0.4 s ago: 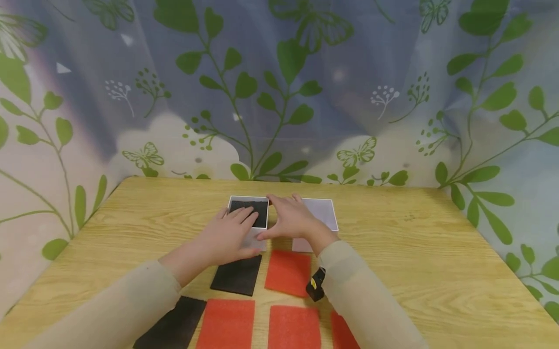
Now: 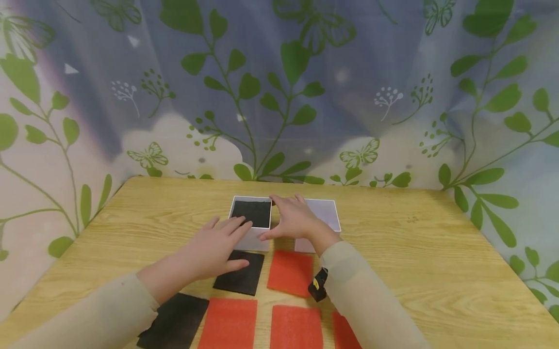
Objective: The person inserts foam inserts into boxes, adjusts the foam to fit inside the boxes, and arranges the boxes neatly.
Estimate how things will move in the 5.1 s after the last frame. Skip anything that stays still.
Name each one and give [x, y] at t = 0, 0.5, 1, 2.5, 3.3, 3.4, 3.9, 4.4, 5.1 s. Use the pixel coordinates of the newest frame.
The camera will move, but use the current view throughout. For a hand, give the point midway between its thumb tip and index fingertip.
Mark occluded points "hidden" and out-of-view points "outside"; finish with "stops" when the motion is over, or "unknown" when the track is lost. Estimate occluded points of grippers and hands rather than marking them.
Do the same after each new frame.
black square foam insert: [175, 322] [175, 322] [175, 322] [175, 322] [176, 324] [176, 323] [172, 300] [185, 270] [211, 235]
left hand: [252, 240] [242, 250] [230, 268] [194, 316] [194, 319] [194, 318] [192, 294] [203, 266] [224, 233]

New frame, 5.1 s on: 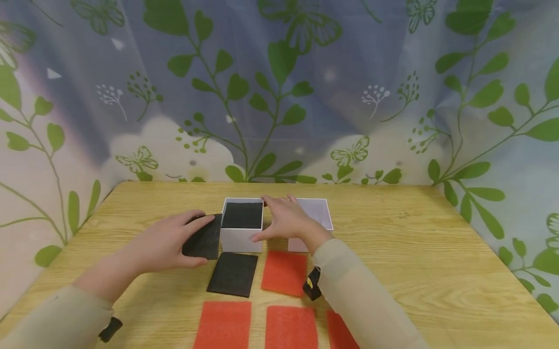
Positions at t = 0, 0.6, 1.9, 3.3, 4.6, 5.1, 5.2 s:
black square foam insert: [202, 238] [219, 224] [233, 213] [246, 212] [249, 212] stops
left hand: [216, 236] [231, 223] [244, 213] [256, 213] [261, 208] [266, 207] unknown

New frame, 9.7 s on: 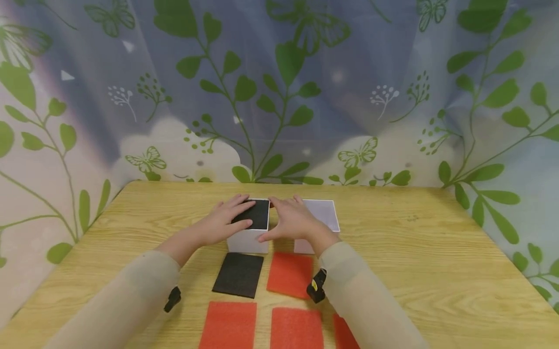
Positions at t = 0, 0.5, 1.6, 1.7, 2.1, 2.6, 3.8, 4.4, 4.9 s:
left hand: [255, 210] [249, 204] [241, 231] [241, 232] [248, 232] [257, 230] [267, 222] stops

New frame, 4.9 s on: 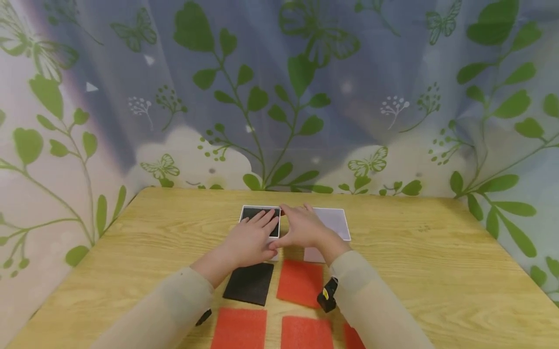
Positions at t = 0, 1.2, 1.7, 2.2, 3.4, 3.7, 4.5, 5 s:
left hand: [278, 231] [260, 231] [261, 230] [275, 235] [274, 240] [269, 241] [263, 238] [261, 239]

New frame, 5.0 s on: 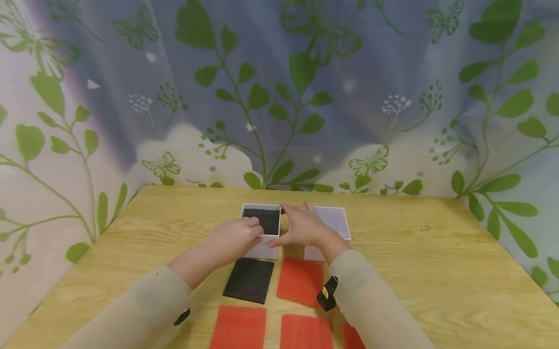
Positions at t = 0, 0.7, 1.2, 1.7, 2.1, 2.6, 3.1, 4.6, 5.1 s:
left hand: [261, 238] [274, 238] [273, 238] [273, 238] [274, 238] [268, 238] [267, 237] [277, 229] [277, 230]

